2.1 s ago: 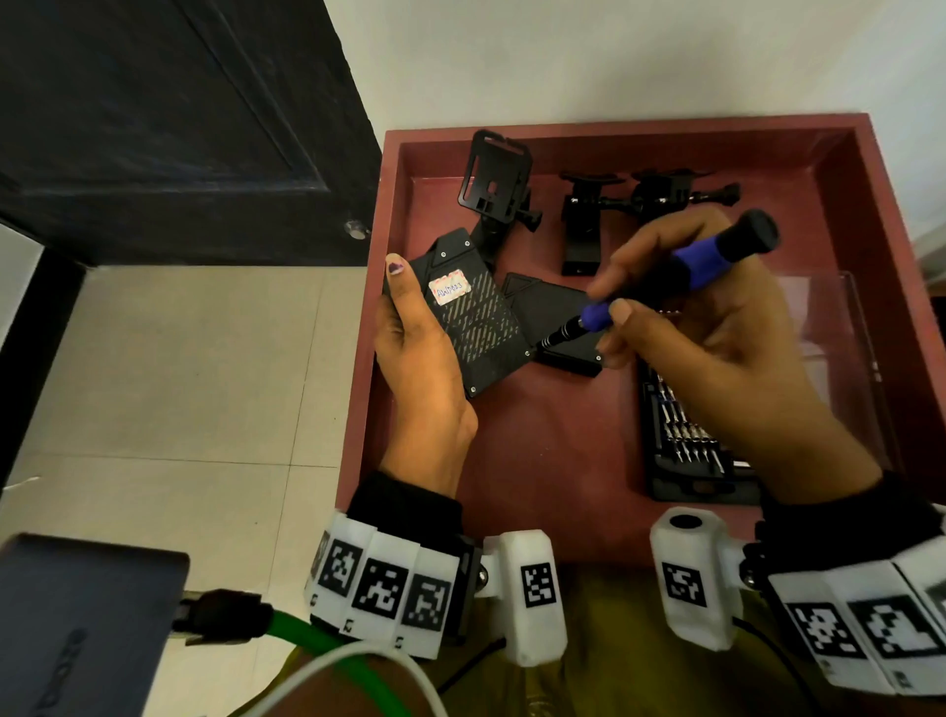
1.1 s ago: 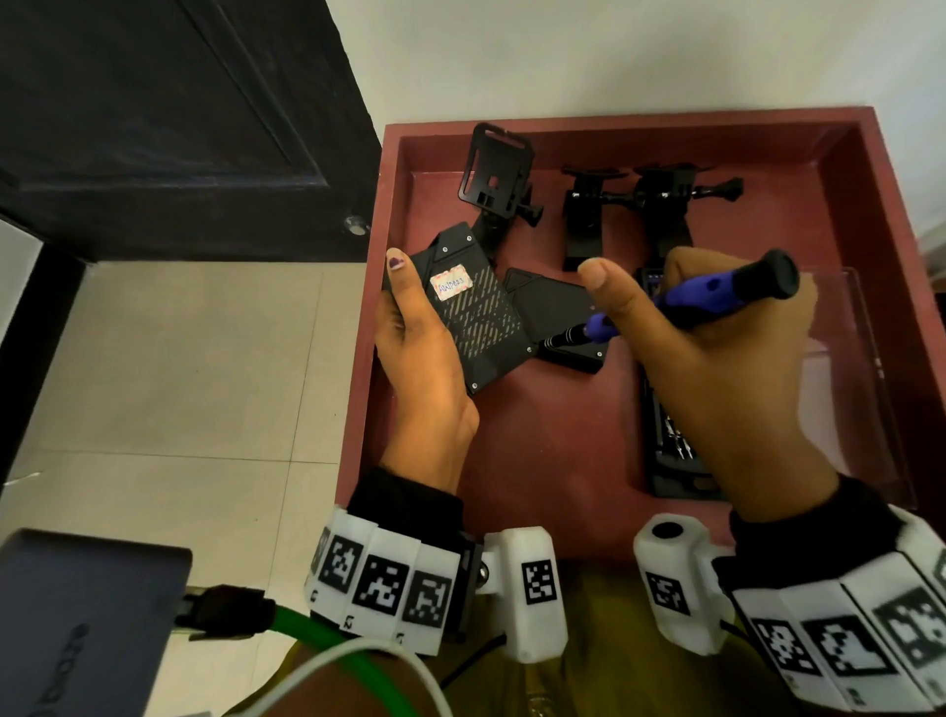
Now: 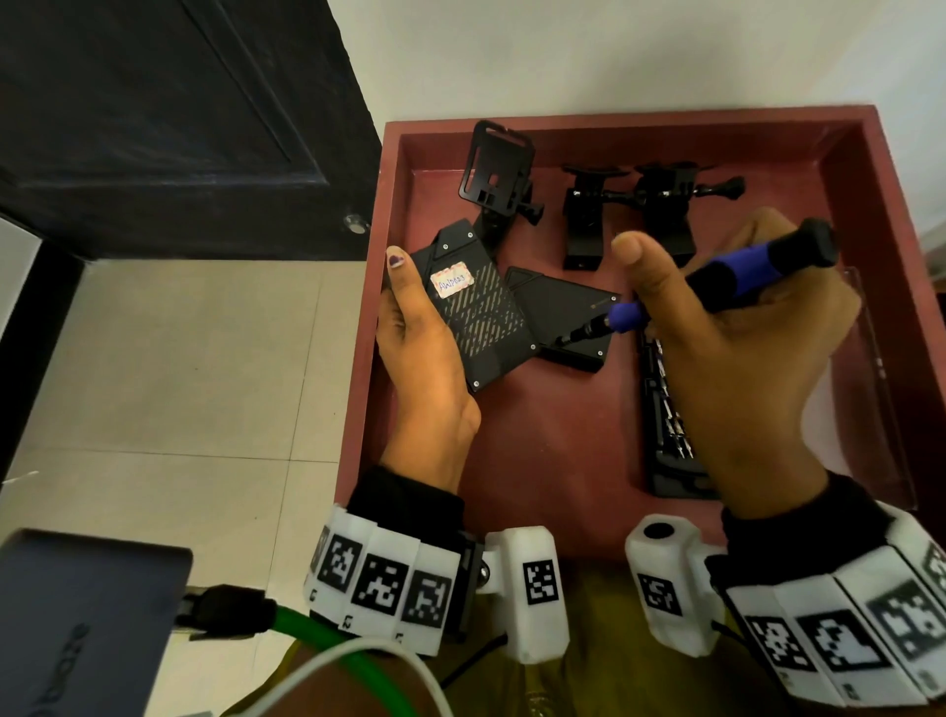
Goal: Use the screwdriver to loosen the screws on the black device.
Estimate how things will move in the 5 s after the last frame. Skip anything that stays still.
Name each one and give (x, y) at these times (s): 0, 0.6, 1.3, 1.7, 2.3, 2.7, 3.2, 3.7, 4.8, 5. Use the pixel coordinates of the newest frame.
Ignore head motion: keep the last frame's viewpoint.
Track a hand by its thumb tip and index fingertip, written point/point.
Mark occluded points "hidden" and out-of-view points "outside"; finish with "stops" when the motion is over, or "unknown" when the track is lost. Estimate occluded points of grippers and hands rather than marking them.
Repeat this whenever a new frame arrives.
blue and black screwdriver: (695, 291) (624, 322) (566, 377) (547, 396) (531, 414) (647, 313) (601, 312) (647, 299) (664, 305) (645, 286)
black patterned device with white sticker: (473, 308) (483, 299) (463, 343) (462, 416) (463, 452) (486, 453) stops
plain black rectangular device: (562, 313) (562, 313) (562, 313) (562, 313) (562, 313) (562, 313) (554, 318) (549, 266) (467, 296) (464, 298)
left hand: (399, 254)/(429, 258) (398, 244)/(463, 256) (405, 262)/(464, 288) (431, 320)/(473, 365) (432, 326)/(436, 380) (486, 308)/(485, 304) (468, 306)/(489, 296) (495, 265)/(545, 296) (396, 243)/(454, 252) (396, 245)/(453, 256)
right hand: (638, 226)/(709, 290) (546, 327)/(602, 323) (503, 373)/(548, 365) (491, 428)/(518, 393) (478, 450)/(511, 414) (569, 319)/(615, 327) (564, 374)/(607, 327) (536, 323)/(626, 311) (691, 244)/(673, 284) (618, 303)/(650, 277)

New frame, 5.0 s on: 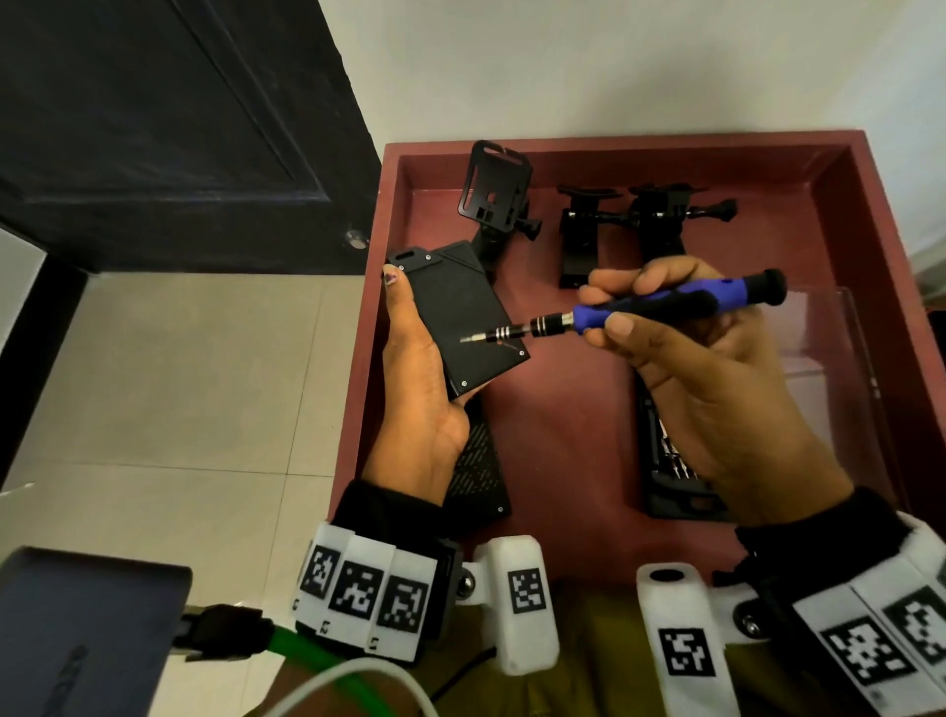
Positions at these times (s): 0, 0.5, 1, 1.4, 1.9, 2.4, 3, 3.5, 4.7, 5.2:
blue and black screwdriver: (636, 310) (619, 328) (616, 331) (584, 342) (599, 329) (607, 329) (597, 335) (613, 338) (602, 338) (636, 396)
plain black rectangular device: (460, 318) (459, 320) (459, 319) (465, 320) (467, 319) (470, 318) (466, 320) (475, 319) (469, 317) (484, 316)
left hand: (393, 265)/(449, 275) (398, 266)/(438, 283) (400, 269)/(434, 284) (409, 259)/(447, 283) (419, 253)/(448, 278) (420, 256)/(445, 277) (417, 253)/(443, 279) (430, 263)/(460, 275) (417, 263)/(444, 273) (437, 234)/(457, 264)
right hand: (609, 326)/(642, 301) (596, 336)/(617, 313) (581, 342)/(605, 314) (517, 361)/(554, 333) (537, 355)/(559, 328) (540, 327)/(594, 319) (539, 364)/(583, 353) (525, 359)/(563, 320) (530, 352)/(579, 355) (533, 393)/(567, 389)

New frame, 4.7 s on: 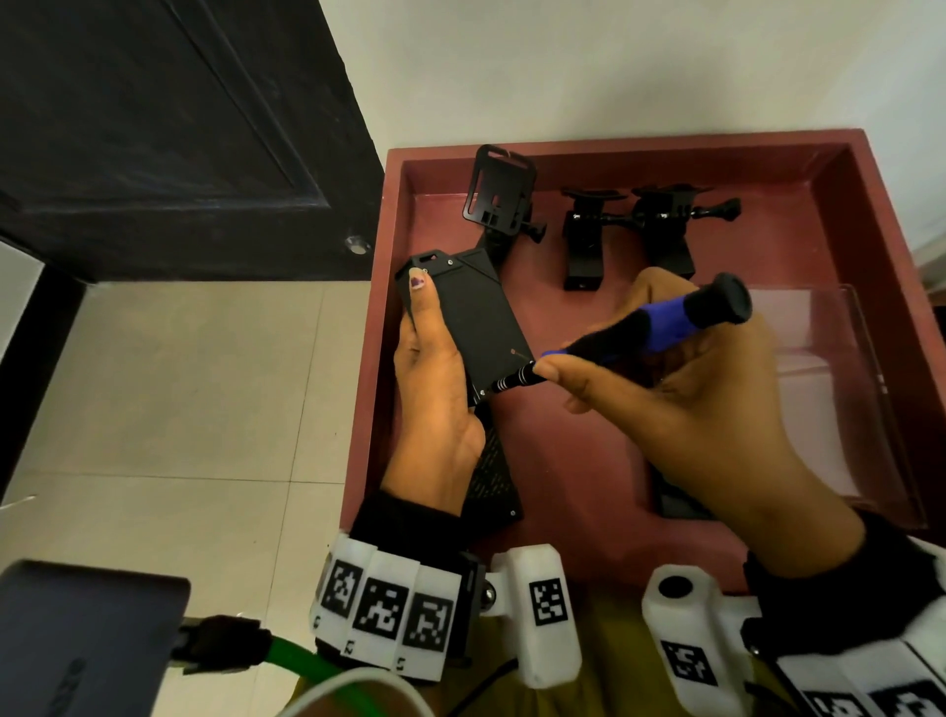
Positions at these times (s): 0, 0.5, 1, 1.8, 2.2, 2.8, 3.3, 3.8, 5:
blue and black screwdriver: (618, 340) (654, 397) (672, 342) (702, 321) (702, 321) (696, 323) (663, 288) (685, 298) (692, 331)
plain black rectangular device: (476, 321) (492, 320) (497, 324) (482, 320) (481, 319) (481, 320) (473, 322) (482, 319) (496, 327)
left hand: (426, 268)/(450, 277) (449, 238)/(463, 268) (458, 254)/(470, 271) (416, 262)/(476, 270) (415, 263)/(473, 267) (416, 263)/(472, 267) (411, 265)/(458, 271) (421, 263)/(460, 267) (450, 253)/(471, 279)
right hand: (546, 355)/(595, 357) (550, 396)/(582, 391) (552, 364)/(609, 351) (716, 260)/(739, 275) (713, 261)/(738, 271) (700, 261)/(731, 271) (608, 320)/(621, 289) (620, 296)/(650, 304) (592, 321)/(656, 296)

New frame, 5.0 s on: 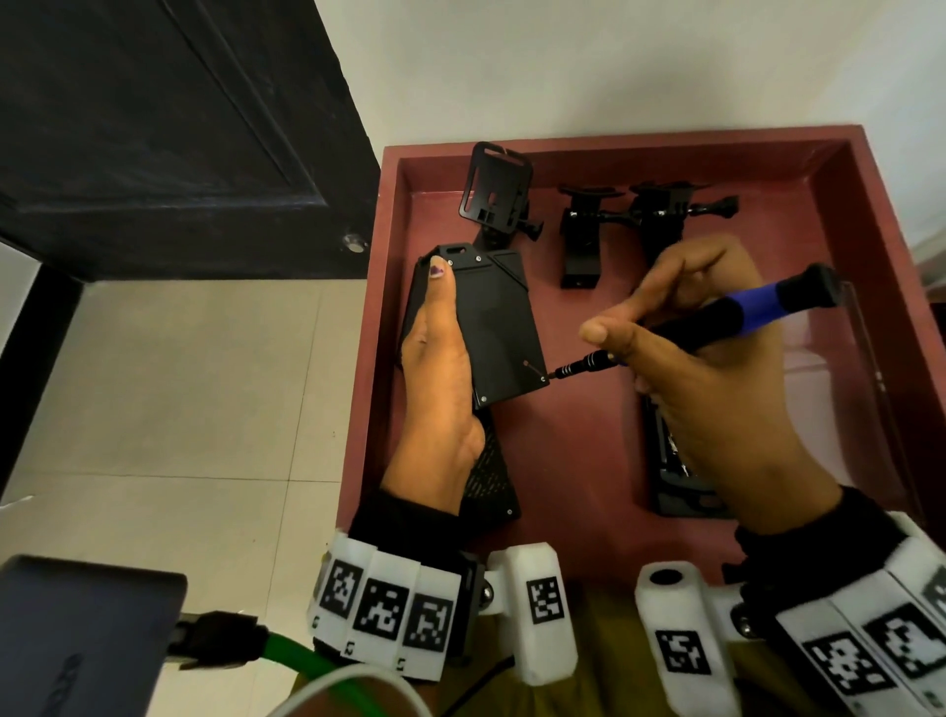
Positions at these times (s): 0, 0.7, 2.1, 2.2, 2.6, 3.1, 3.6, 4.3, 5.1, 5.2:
blue and black screwdriver: (687, 330) (670, 319) (679, 331) (664, 325) (671, 325) (660, 315) (672, 340) (745, 291) (712, 316) (711, 317)
plain black rectangular device: (492, 325) (476, 325) (484, 326) (477, 325) (478, 326) (475, 327) (485, 328) (511, 339) (531, 348) (532, 349)
left hand: (445, 252)/(467, 277) (433, 256)/(444, 275) (444, 254)/(461, 272) (435, 252)/(450, 272) (437, 250)/(448, 269) (428, 248)/(450, 274) (450, 247)/(468, 263) (492, 250)/(510, 276) (514, 268)/(532, 288) (515, 265)/(535, 288)
right hand: (587, 320)/(651, 294) (601, 311)/(655, 335) (590, 332)/(619, 330) (595, 362)/(612, 342) (587, 315)/(622, 330) (602, 357)/(602, 335) (604, 319)/(663, 370) (710, 278)/(705, 275) (666, 306)/(665, 305) (664, 303)/(664, 307)

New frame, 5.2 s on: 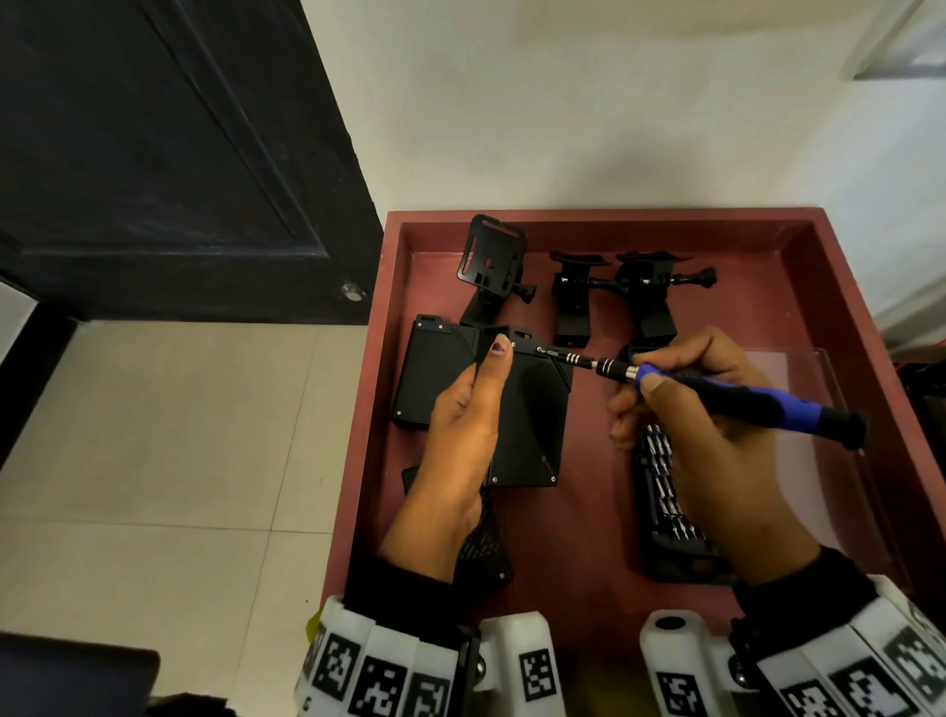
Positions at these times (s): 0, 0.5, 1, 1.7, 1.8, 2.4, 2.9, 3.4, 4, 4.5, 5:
blue and black screwdriver: (695, 390) (696, 389) (695, 387) (679, 358) (678, 348) (685, 333) (695, 357) (684, 355) (675, 341) (691, 366) (676, 362)
left hand: (511, 332)/(529, 352) (513, 336)/(529, 344) (511, 334)/(523, 348) (494, 334)/(515, 355) (493, 334)/(515, 359) (509, 337)/(527, 364) (513, 341)/(530, 363) (505, 341)/(515, 369) (506, 334)/(530, 366) (517, 340)/(534, 352) (510, 336)/(528, 362)
right hand: (651, 376)/(651, 377) (654, 376)/(651, 375) (651, 375)/(647, 376) (675, 345)/(692, 317) (681, 335)/(718, 310) (707, 328)/(724, 305) (685, 324)/(750, 315) (686, 320)/(749, 353) (672, 331)/(701, 325) (710, 315)/(753, 392) (648, 348)/(675, 346)

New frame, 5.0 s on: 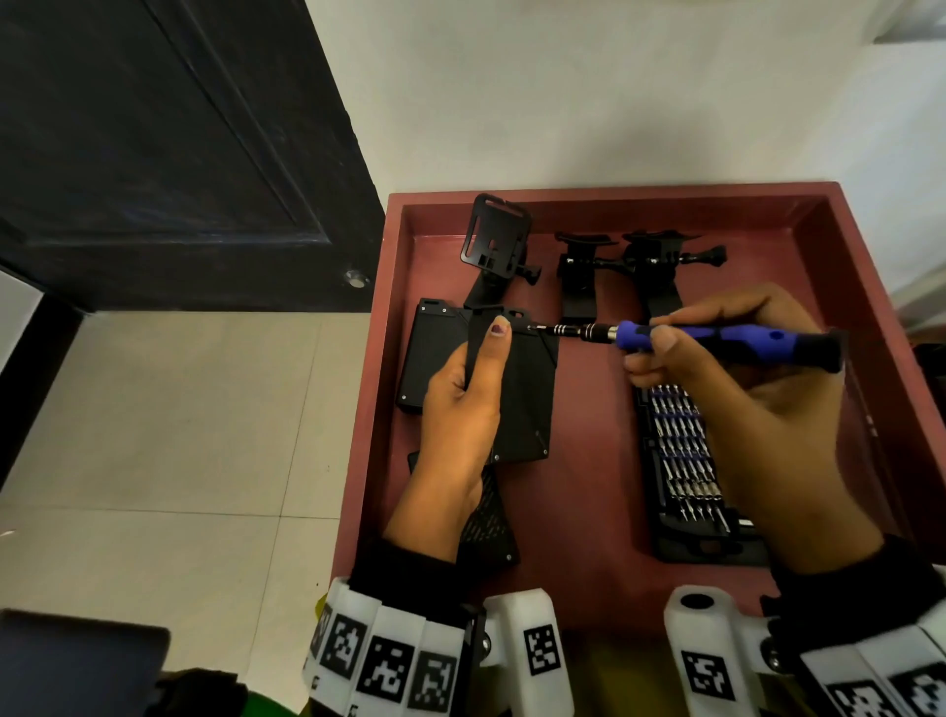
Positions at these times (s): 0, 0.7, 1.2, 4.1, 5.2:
blue and black screwdriver: (686, 340) (705, 347) (708, 324) hidden (703, 329)
right hand: (657, 326)/(684, 323) (718, 299)/(726, 323) (692, 319)/(733, 293) unknown

